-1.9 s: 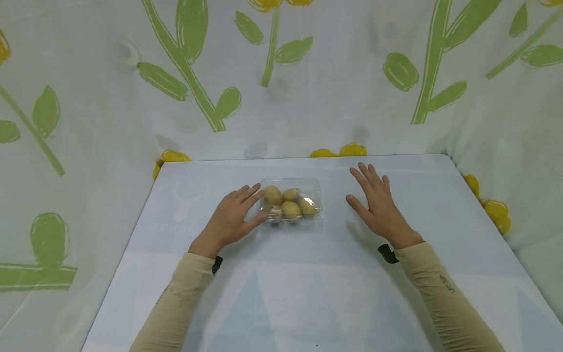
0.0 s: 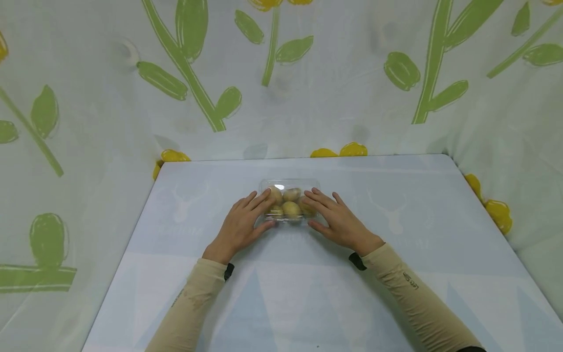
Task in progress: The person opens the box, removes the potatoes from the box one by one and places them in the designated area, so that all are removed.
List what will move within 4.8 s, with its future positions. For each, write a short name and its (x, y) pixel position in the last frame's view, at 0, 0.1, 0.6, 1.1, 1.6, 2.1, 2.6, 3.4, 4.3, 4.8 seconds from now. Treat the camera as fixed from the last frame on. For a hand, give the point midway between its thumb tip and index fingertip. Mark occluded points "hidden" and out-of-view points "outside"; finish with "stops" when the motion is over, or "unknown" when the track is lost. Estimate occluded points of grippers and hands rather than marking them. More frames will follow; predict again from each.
clear plastic box lid: (290, 198) (291, 199) (290, 198) (290, 198) (289, 197) (289, 198) (289, 196) (289, 194) (290, 188) (289, 180)
left hand: (272, 212) (272, 212) (273, 212) (273, 211) (273, 211) (272, 210) (272, 209) (272, 208) (262, 195) (257, 183)
right hand: (305, 213) (305, 214) (304, 213) (303, 212) (303, 213) (303, 212) (303, 212) (304, 209) (311, 197) (318, 188)

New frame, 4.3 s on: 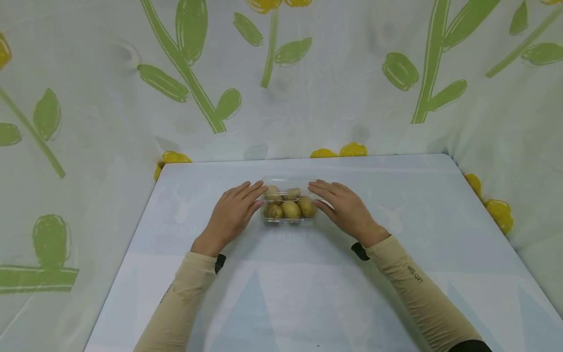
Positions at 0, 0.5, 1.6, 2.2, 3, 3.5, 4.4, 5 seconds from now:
clear plastic box lid: (289, 189) (289, 181) (289, 169) (291, 160) (289, 157) (289, 162) stops
left hand: (262, 196) (257, 184) (253, 160) (256, 158) (258, 165) (260, 172) (254, 173) (259, 198)
right hand: (311, 198) (317, 188) (322, 159) (322, 158) (318, 167) (315, 172) (319, 173) (323, 167)

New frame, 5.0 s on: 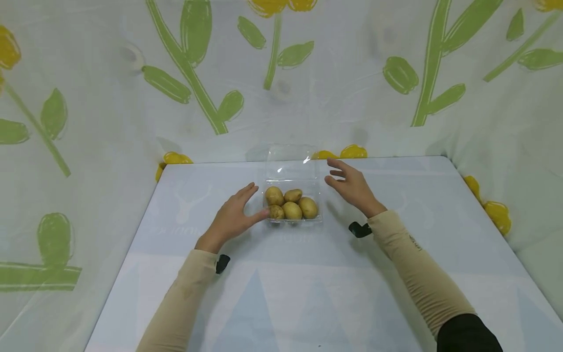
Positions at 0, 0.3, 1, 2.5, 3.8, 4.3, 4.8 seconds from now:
right hand: (325, 169) (320, 167) (299, 175) (285, 198) stops

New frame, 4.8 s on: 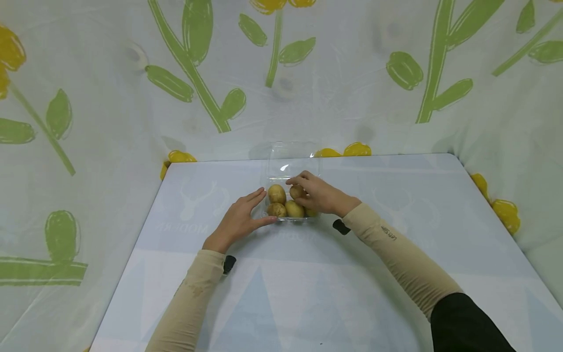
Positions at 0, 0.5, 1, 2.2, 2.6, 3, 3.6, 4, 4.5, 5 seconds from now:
small brownish potato: (297, 192) (305, 191) (310, 193) (321, 178) (336, 176) (346, 177) (352, 182) (354, 185) stops
right hand: (290, 194) (301, 195) (305, 197) (317, 181) (331, 179) (341, 181) (349, 184) (350, 186) stops

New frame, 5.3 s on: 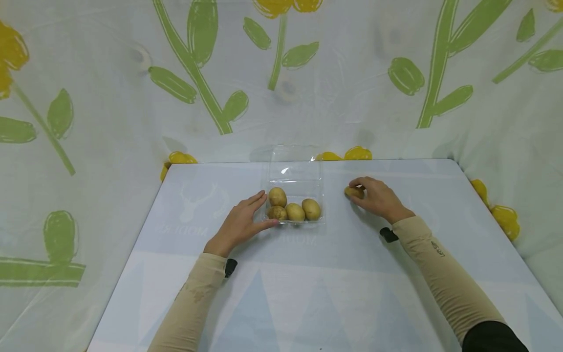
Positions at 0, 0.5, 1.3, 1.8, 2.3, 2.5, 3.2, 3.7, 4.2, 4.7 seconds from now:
right hand: (351, 193) (350, 188) (338, 179) (323, 181) (306, 188) (302, 191) (293, 200) (289, 207) (287, 211) (286, 211)

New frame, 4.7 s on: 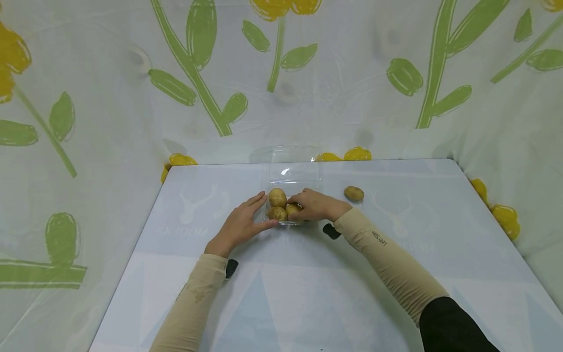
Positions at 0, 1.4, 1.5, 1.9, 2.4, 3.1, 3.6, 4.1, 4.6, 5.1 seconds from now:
round yellow potato: (294, 211) (292, 205) (292, 203) (291, 200) (292, 198) (299, 193) (313, 190) (340, 187) (361, 188) (375, 187)
right hand: (286, 212) (284, 207) (284, 205) (283, 202) (284, 200) (291, 194) (305, 192) (333, 188) (354, 188) (369, 187)

